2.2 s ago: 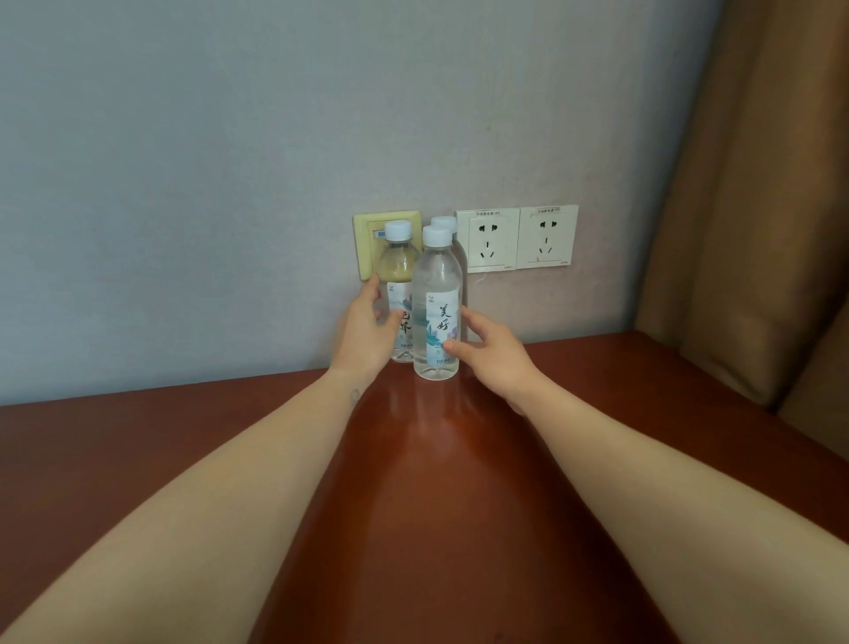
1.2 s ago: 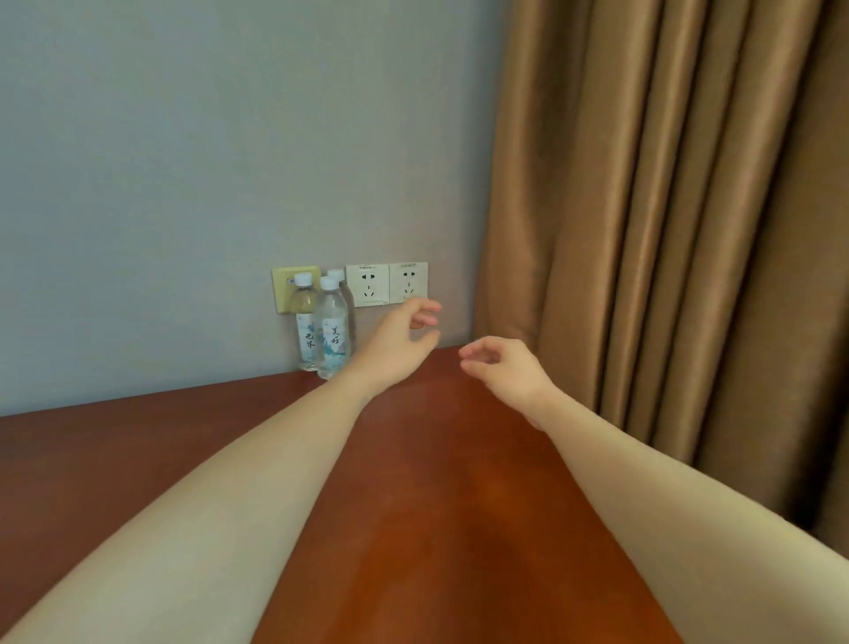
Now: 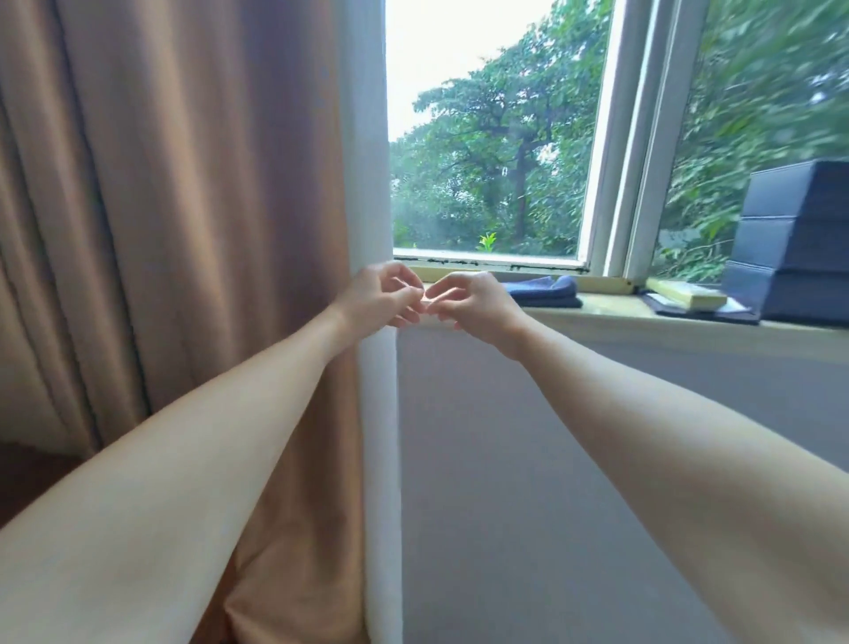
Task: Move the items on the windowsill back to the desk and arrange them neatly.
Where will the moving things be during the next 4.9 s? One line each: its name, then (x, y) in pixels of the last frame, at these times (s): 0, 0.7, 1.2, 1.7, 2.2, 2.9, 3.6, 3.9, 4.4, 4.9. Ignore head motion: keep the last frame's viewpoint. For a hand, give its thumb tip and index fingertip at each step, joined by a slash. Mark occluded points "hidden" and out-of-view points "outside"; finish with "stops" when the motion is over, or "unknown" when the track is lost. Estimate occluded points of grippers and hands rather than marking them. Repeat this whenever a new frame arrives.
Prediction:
cream remote control: (686, 293) (686, 293) (692, 293) (675, 287) (586, 283) (390, 329) (64, 399) outside hidden hidden
left hand: (419, 294)/(419, 294) (660, 297)/(654, 284) (686, 304)/(668, 288) (671, 296)/(655, 285) (581, 302)/(566, 287) (391, 356)/(372, 337) (59, 449)/(34, 415) outside unknown
right hand: (429, 309)/(424, 302) (740, 300)/(731, 285) (727, 316)/(719, 316) (686, 292)/(695, 294) (600, 294)/(606, 295) (407, 347)/(414, 342) (103, 426)/(104, 417) outside outside unknown

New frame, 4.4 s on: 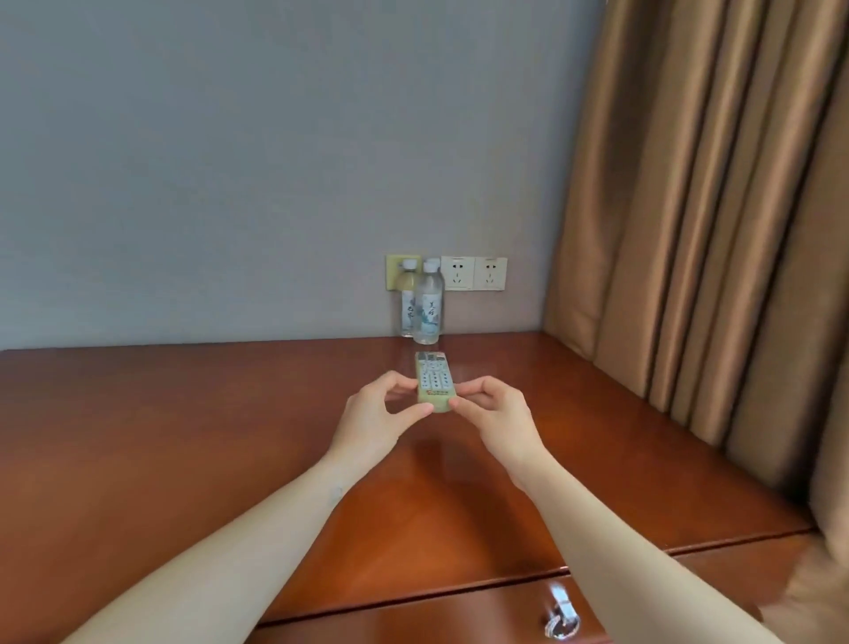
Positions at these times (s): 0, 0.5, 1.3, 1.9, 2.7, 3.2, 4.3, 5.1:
cream remote control: (434, 380) (364, 394) (359, 340) (363, 334) stops
left hand: (433, 409)/(425, 389) (362, 416)/(354, 402) (356, 353)/(350, 344) (361, 344)/(353, 336) (364, 351)/(367, 343) (462, 373)/(473, 367) outside unknown
right hand: (450, 400)/(451, 395) (376, 412)/(380, 409) (368, 352)/(368, 348) (371, 345)/(371, 341) (391, 357)/(385, 355) (500, 387)/(486, 380) unknown

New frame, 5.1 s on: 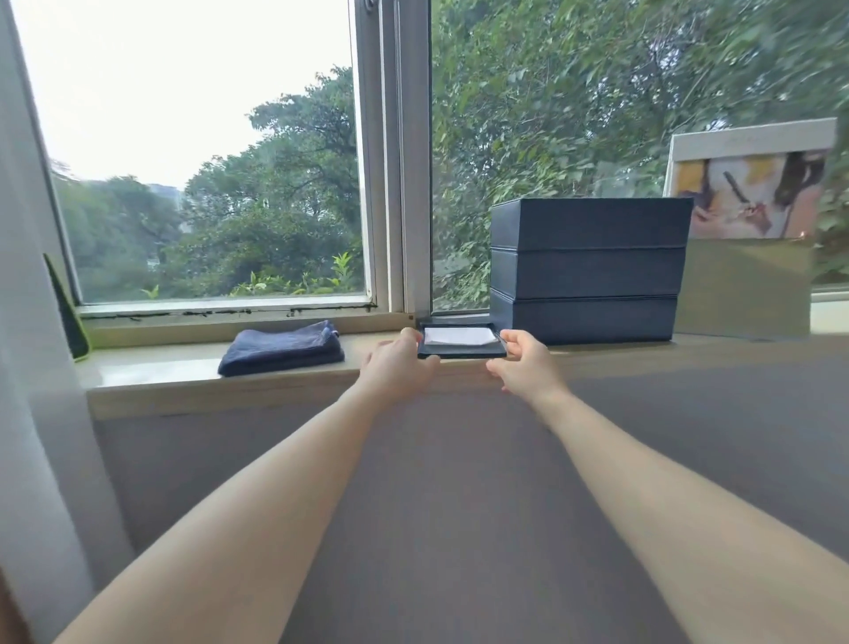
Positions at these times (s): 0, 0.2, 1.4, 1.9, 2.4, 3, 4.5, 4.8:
dark notepad holder with white paper: (460, 340) (460, 339) (342, 369) (143, 448) outside outside hidden hidden
left hand: (433, 357)/(416, 339) (435, 338)/(416, 335) (308, 363)/(296, 368) (101, 450)/(65, 455) outside unknown
right hand: (489, 362)/(501, 334) (481, 353)/(498, 330) (394, 372)/(388, 360) (232, 444)/(216, 431) outside outside unknown

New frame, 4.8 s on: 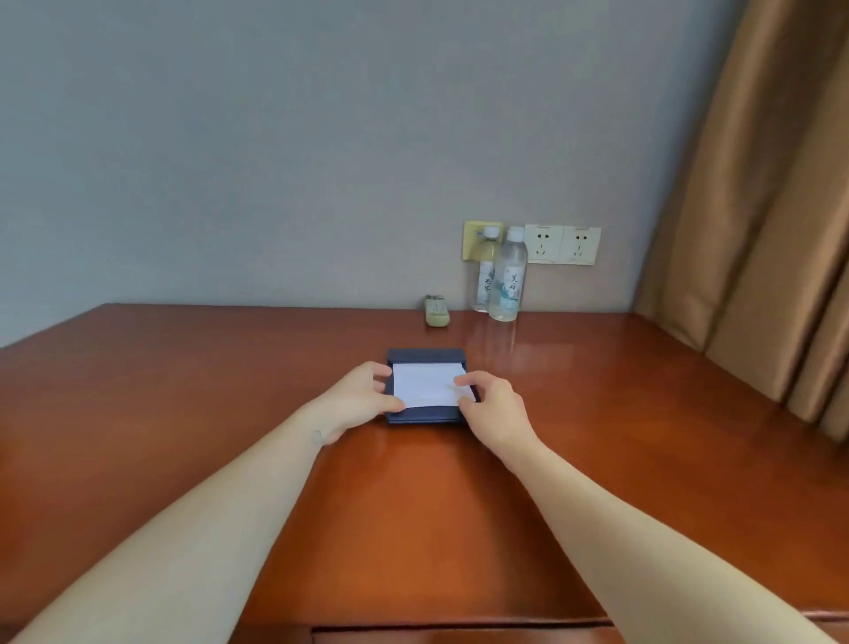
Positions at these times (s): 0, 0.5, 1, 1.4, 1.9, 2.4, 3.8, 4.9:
dark notepad holder with white paper: (428, 385) (387, 352) (387, 322) (396, 309) (398, 307) (404, 315) stops
left hand: (403, 409)/(393, 373) (378, 379)/(365, 359) (378, 342)/(368, 337) (386, 329)/(378, 321) (389, 326)/(390, 311) (476, 312)/(469, 298) outside unknown
right hand: (472, 396)/(458, 375) (401, 384)/(404, 363) (402, 338)/(404, 340) (406, 326)/(407, 326) (422, 327)/(411, 324) (506, 338)/(502, 322) unknown

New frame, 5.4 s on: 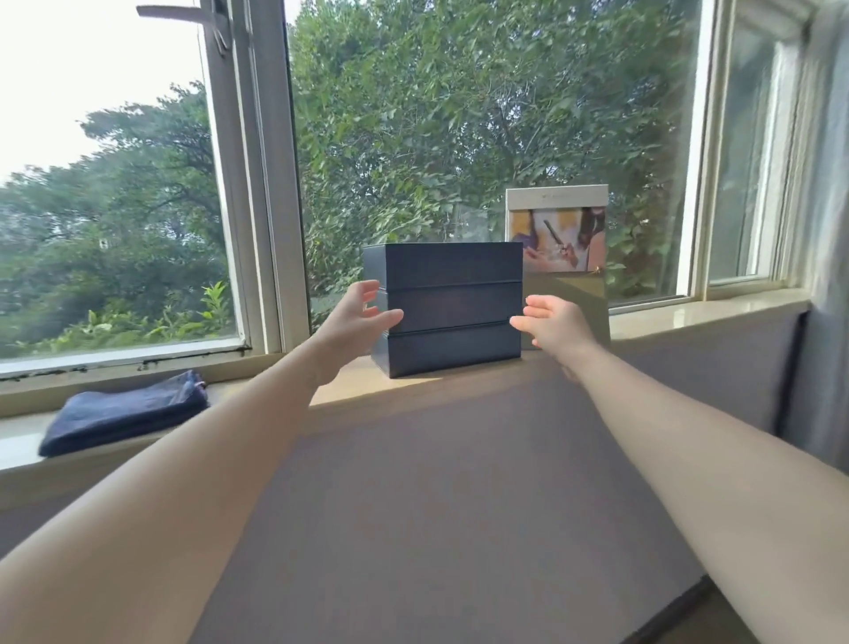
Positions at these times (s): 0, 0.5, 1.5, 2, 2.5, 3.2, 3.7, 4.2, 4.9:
dark blue tissue box: (444, 264) (445, 262) (404, 271) (226, 391) outside hidden hidden hidden hidden
left hand: (400, 306)/(382, 280) (394, 285)/(370, 258) (309, 297)/(303, 276) (39, 464)/(38, 420) unknown
right hand: (509, 321)/(522, 301) (495, 282)/(522, 265) (467, 289)/(492, 263) (342, 399)/(365, 355) (38, 626)/(91, 533) unknown

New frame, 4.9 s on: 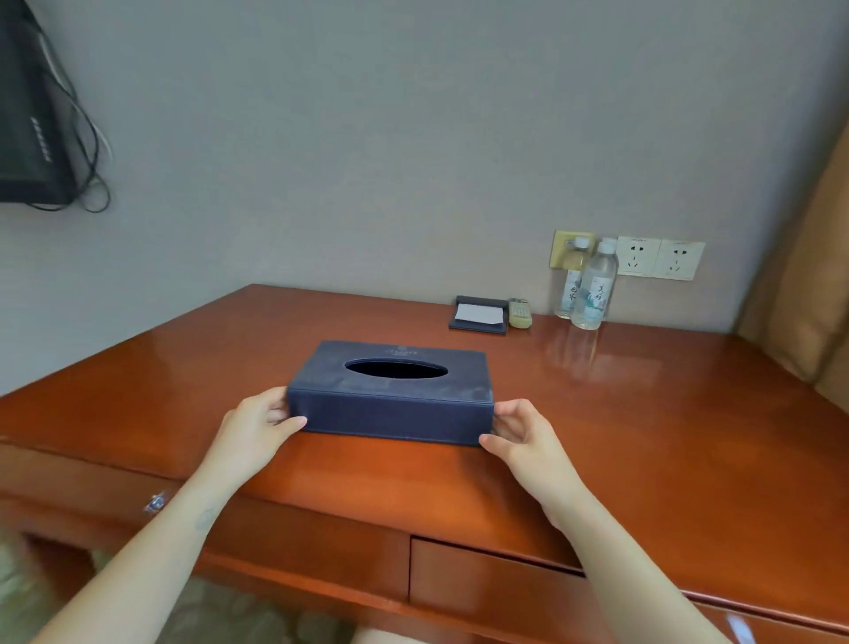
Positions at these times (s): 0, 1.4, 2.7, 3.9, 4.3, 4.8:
dark blue tissue box: (393, 392) (391, 306) (407, 294) (407, 294) hidden hidden
left hand: (304, 417)/(304, 388) (334, 300)/(329, 294) (370, 301)/(369, 278) (762, 372)/(780, 353) outside unknown
right hand: (483, 439)/(485, 417) (438, 319)/(441, 296) (435, 319)/(436, 297) (845, 412)/(818, 381) outside unknown

